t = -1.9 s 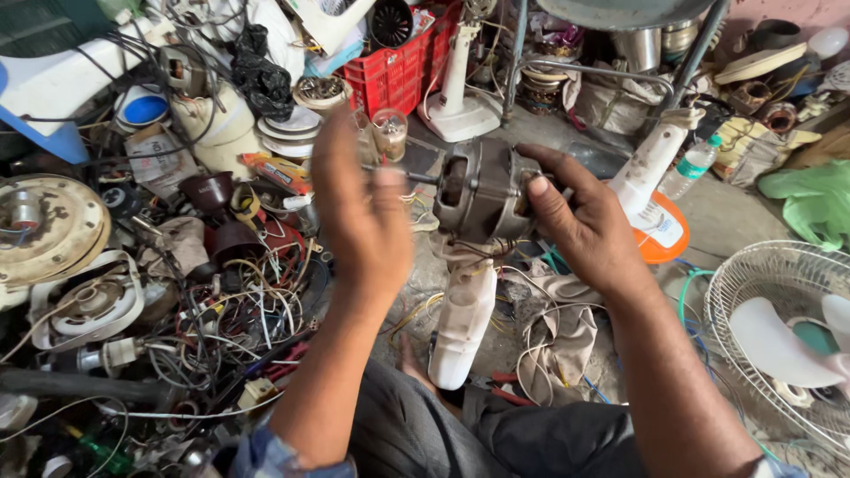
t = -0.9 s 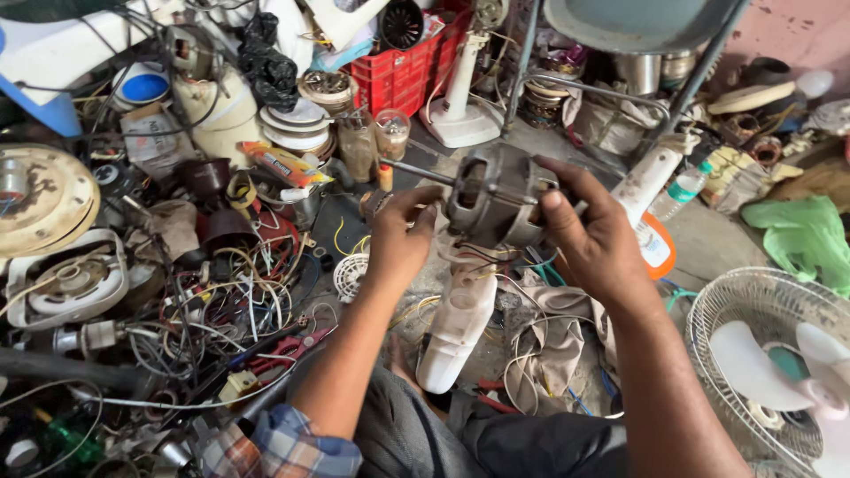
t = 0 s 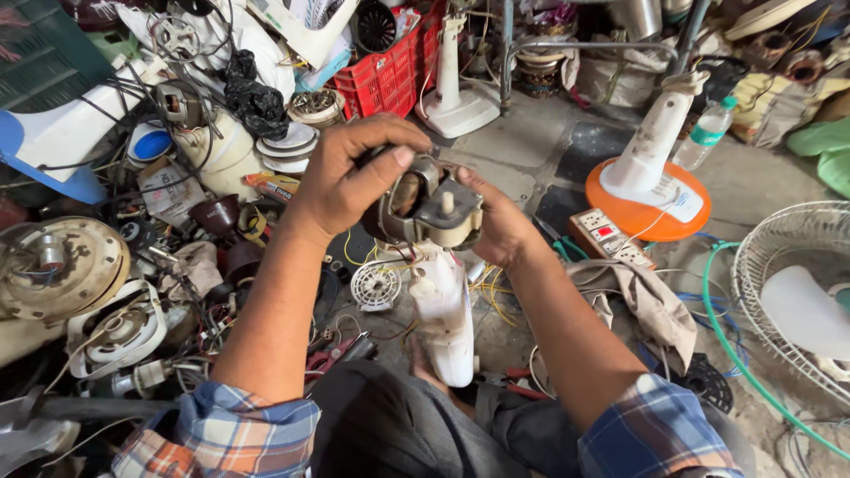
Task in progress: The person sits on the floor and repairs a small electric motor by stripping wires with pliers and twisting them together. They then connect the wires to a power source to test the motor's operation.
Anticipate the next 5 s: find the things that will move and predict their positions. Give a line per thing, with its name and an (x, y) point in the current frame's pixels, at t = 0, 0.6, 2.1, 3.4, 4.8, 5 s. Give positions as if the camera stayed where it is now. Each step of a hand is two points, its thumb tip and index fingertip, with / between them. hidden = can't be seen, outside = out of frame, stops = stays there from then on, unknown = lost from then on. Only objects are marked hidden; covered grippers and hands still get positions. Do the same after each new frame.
fan motor on white plastic stand: (422, 206) (410, 163) (401, 174) (414, 170) (413, 178) (412, 177)
left hand: (404, 154)/(419, 148) (387, 111)/(399, 107) (383, 121)/(391, 113) (394, 115)/(393, 111) stops
right hand: (465, 172)/(438, 173) (449, 213)/(446, 210) (461, 199)/(453, 203) (462, 197)/(461, 194) (461, 200)/(470, 203) (472, 200)/(476, 202)

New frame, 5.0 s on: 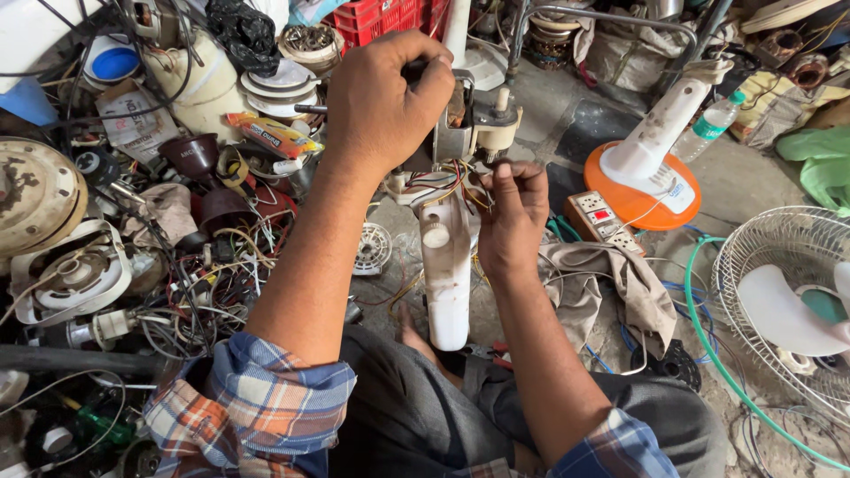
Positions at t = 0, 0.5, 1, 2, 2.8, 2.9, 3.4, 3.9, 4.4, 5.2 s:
fan motor on white plastic stand: (449, 135) (444, 122) (446, 130) (439, 104) (424, 119) (418, 113) (411, 112) (425, 126) (424, 139) (345, 189)
left hand: (445, 61)/(443, 60) (438, 56)/(439, 53) (446, 64)/(452, 57) (429, 42)/(429, 44) (423, 49)/(425, 47) (412, 44)/(409, 45) (401, 48)/(386, 63) (451, 55)/(396, 61) (422, 92)/(419, 82) (318, 138)/(323, 135)
right hand: (504, 168)/(507, 171) (513, 162)/(503, 162) (484, 113)/(458, 103) (507, 162)/(500, 168) (455, 145)/(449, 123) (453, 142)/(458, 134) (444, 150)/(448, 152) (445, 152)/(448, 155) (447, 167)/(462, 170) (403, 219)/(418, 216)

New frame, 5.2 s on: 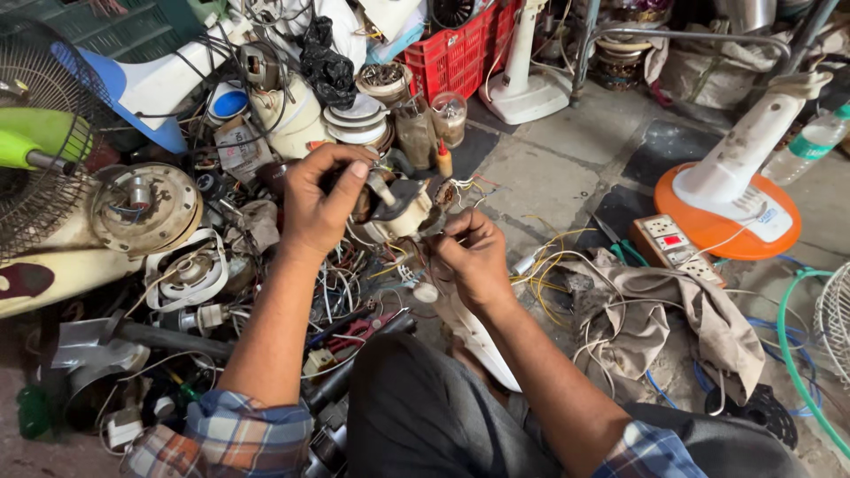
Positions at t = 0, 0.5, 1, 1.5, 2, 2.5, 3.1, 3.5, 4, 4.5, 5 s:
fan motor on white plastic stand: (385, 210) (403, 202) (394, 203) (371, 253) (371, 297) (371, 321) (370, 323) (369, 321) (368, 318) (368, 326) (372, 316)
left hand: (362, 166)/(367, 163) (375, 151)/(369, 156) (364, 155)/(341, 174) (345, 216)/(334, 242) (346, 261)/(332, 279) (362, 274)/(357, 285) (371, 257)/(371, 277) (372, 254)/(365, 277) (374, 252)/(372, 274) (376, 261)/(376, 279) (375, 251)/(372, 267)
right hand: (438, 238)/(453, 235) (462, 234)/(473, 228) (457, 216)/(467, 210) (445, 249)/(446, 251) (427, 279)/(422, 279) (427, 294)/(421, 294) (424, 282)/(425, 283) (425, 280)/(424, 280) (423, 274)/(421, 274) (425, 281)/(422, 284) (425, 274)/(422, 275)

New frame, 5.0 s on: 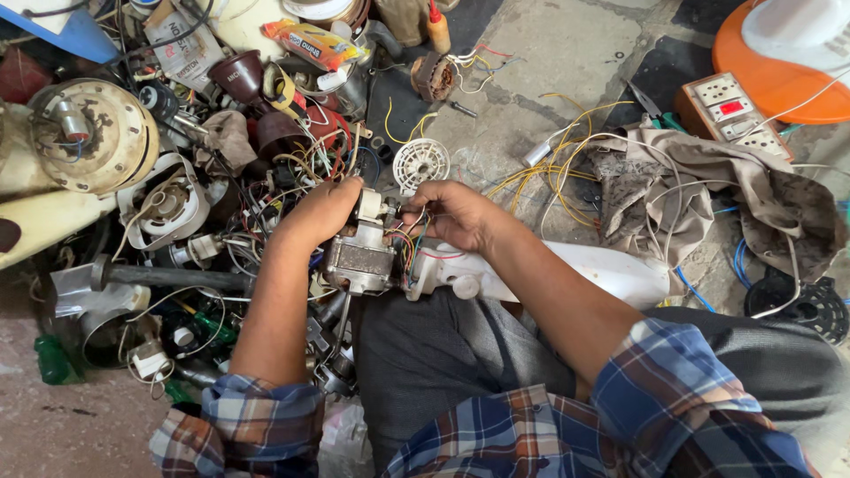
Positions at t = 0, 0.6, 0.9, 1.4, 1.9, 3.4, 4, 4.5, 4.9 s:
left hand: (353, 177)/(356, 194) (356, 178)/(361, 197) (363, 186)/(391, 187) (363, 192)/(395, 192) (363, 190)/(392, 188) (363, 197)/(387, 194) stops
right hand: (416, 199)/(413, 199) (418, 200)/(414, 198) (416, 201)/(414, 199) (431, 178)/(437, 176) (411, 220)/(417, 212) (406, 217)/(405, 210) (404, 214)/(402, 212) (404, 208)/(399, 214) (404, 218)/(404, 214)

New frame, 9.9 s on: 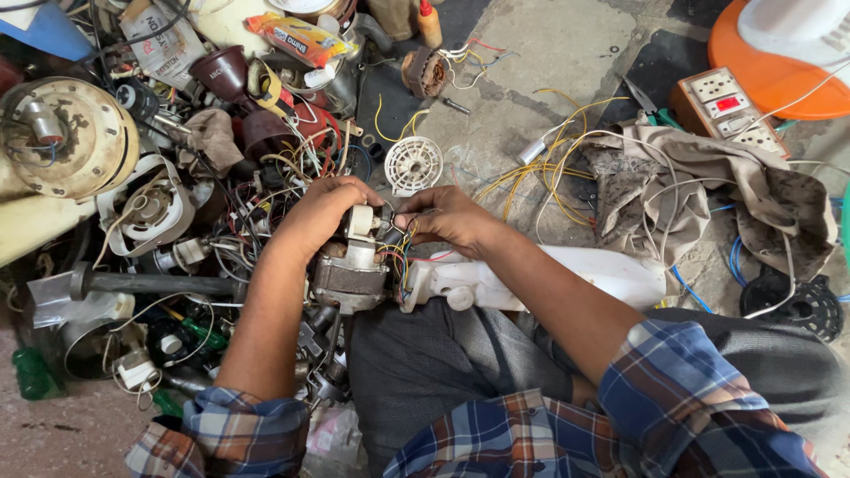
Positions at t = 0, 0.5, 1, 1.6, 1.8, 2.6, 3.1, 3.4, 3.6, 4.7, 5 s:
dirty beige cloth rag: (707, 191) (707, 191) (707, 191) (707, 191) (707, 191) (703, 170) stops
left hand: (358, 195)/(375, 206) (359, 195)/(375, 205) (358, 193)/(373, 204) (349, 200)/(368, 204) (346, 201)/(366, 206) (342, 199)/(361, 202) (346, 192)/(365, 198) (347, 191)/(364, 199) (352, 194)/(366, 204) (357, 195)/(388, 205) (361, 196)/(388, 208)
right hand: (399, 222)/(400, 214) (398, 219)/(399, 222) (398, 221)/(394, 218) (395, 221)/(394, 217) (394, 223)/(392, 218) (649, 172)/(677, 146) (757, 267)/(758, 261) (669, 296)/(685, 279) (678, 281)/(695, 266) (443, 222)/(435, 210) (444, 231)/(437, 218)

